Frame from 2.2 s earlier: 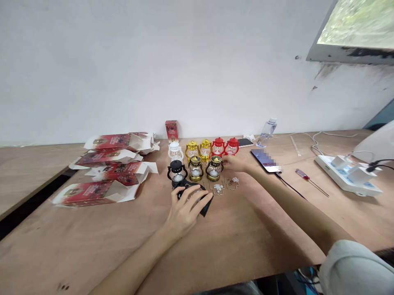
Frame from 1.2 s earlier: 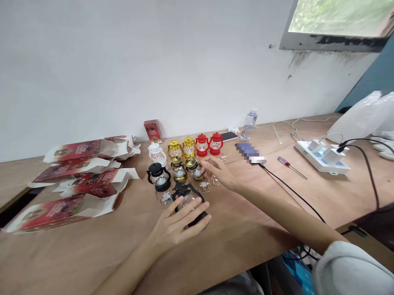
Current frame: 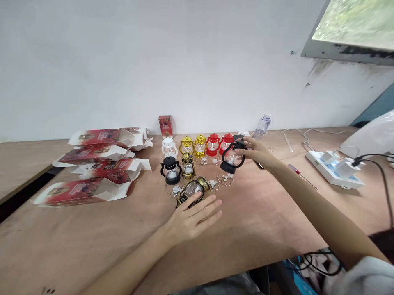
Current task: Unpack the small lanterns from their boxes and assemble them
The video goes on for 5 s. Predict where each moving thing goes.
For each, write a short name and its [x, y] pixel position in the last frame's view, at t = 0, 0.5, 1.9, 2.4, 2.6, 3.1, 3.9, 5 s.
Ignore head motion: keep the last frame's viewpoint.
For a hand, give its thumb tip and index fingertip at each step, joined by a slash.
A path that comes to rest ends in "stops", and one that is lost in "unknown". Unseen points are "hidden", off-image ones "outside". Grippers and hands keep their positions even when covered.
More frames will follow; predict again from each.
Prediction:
black lantern: [233, 156] [230, 156] [222, 167] stops
bronze lantern: [193, 191] [192, 192] [193, 192] [189, 196] [193, 193] [221, 142] [207, 161] [207, 165]
left hand: [207, 218]/[220, 214] [206, 216]/[215, 215] [209, 224]/[213, 225] [210, 233]/[214, 234] [211, 235]/[214, 235] [205, 215]/[209, 213] [186, 194]/[185, 192] [195, 189]/[194, 191]
right hand: [235, 151]/[235, 144] [232, 149]/[233, 145] [228, 158]/[226, 149] [200, 199]/[186, 189] [201, 200]/[190, 185] [217, 148]/[228, 130] [205, 162]/[211, 154] [221, 191]/[218, 193]

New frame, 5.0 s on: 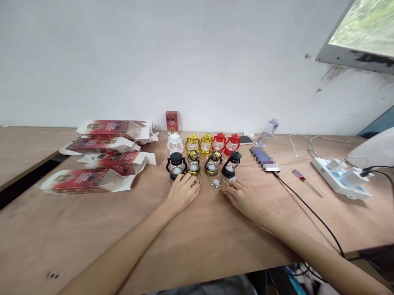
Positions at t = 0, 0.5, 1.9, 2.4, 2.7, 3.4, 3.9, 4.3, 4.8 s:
red printed lantern box: [172, 121] [172, 121] [172, 121] [172, 121] [169, 127] [173, 76] [209, 194] [202, 189] [202, 191]
left hand: [199, 187]/[197, 188] [199, 190]/[198, 189] [194, 185]/[198, 178] [197, 191]/[203, 188] [195, 191]/[201, 188] [191, 187]/[197, 179] [199, 210]/[200, 187] [181, 191]/[191, 197] [183, 191]/[192, 186]
right hand: [225, 190]/[222, 192] [221, 187]/[218, 190] [257, 139]/[256, 132] [185, 115]/[186, 108] [162, 117]/[164, 111] [181, 84]/[188, 62] [231, 193]/[225, 176] [242, 179]/[237, 170] [231, 191]/[233, 204]

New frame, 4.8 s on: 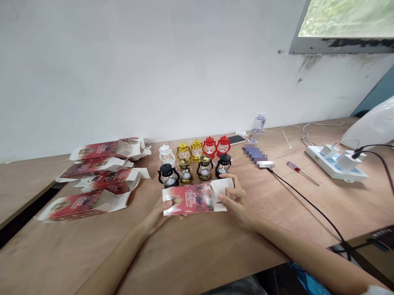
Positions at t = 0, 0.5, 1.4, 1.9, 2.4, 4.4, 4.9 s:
red printed lantern box: [192, 199] [194, 198] [192, 224] [188, 229] [157, 266] [159, 262] [168, 255]
white lantern: hidden hidden [250, 168] [238, 166] stops
left hand: [173, 203]/[185, 195] [181, 222]/[184, 189] [167, 195]/[181, 195] [160, 202]/[183, 190] [180, 220]/[179, 238] [169, 225]/[192, 221] [175, 219]/[186, 198]

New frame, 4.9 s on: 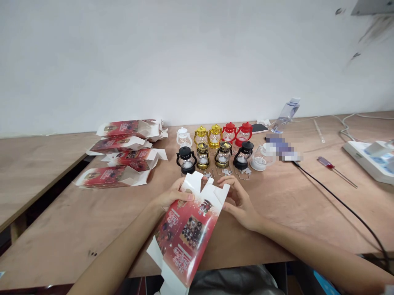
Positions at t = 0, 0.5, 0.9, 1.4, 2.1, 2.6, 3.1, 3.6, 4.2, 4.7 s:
red printed lantern box: [188, 231] [165, 244] [172, 209] [152, 116] [186, 98] [158, 106] [144, 110] [144, 110] [149, 115] [152, 116]
left hand: [194, 200]/[204, 182] [171, 204]/[209, 204] [168, 181]/[167, 164] [128, 100]/[123, 104] [187, 89]/[174, 87] unknown
right hand: [221, 205]/[221, 191] [210, 212]/[210, 211] [208, 212]/[210, 207] [217, 198]/[215, 186] [186, 112]/[191, 99] [228, 98]/[233, 77] [264, 140]/[263, 133] [268, 154]/[269, 139] [259, 183]/[260, 183] [255, 183]/[254, 183]

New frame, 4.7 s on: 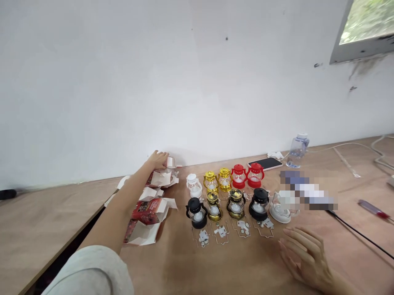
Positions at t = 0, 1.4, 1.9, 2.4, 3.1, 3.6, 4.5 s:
red printed lantern box: [166, 162] [174, 160] [162, 153] [161, 163] stops
white lantern: [284, 206] [284, 206] [282, 204] [283, 205] [255, 268] [242, 253] [241, 253]
left hand: [165, 167]/[168, 158] [164, 173]/[184, 164] [160, 153]/[161, 151] [167, 141]/[162, 143] outside/[253, 267] [248, 280]/[236, 261] [231, 261]/[228, 253]
right hand: [284, 244]/[281, 246] [274, 208]/[285, 206] [275, 207]/[276, 192] [280, 204]/[282, 193] [273, 256]/[269, 235] [255, 263]/[258, 266] [263, 235]/[270, 249]

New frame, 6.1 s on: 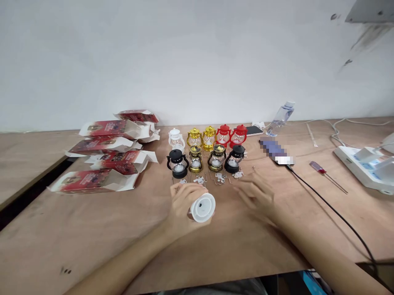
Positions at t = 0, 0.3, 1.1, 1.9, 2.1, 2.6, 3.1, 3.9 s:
right hand: [237, 188]/[234, 188] [217, 209]/[217, 204] [222, 206]/[219, 209] [249, 171]/[251, 171] [249, 168]/[249, 171] [216, 209]/[213, 211] [217, 208]/[215, 215] [217, 211]/[214, 216]

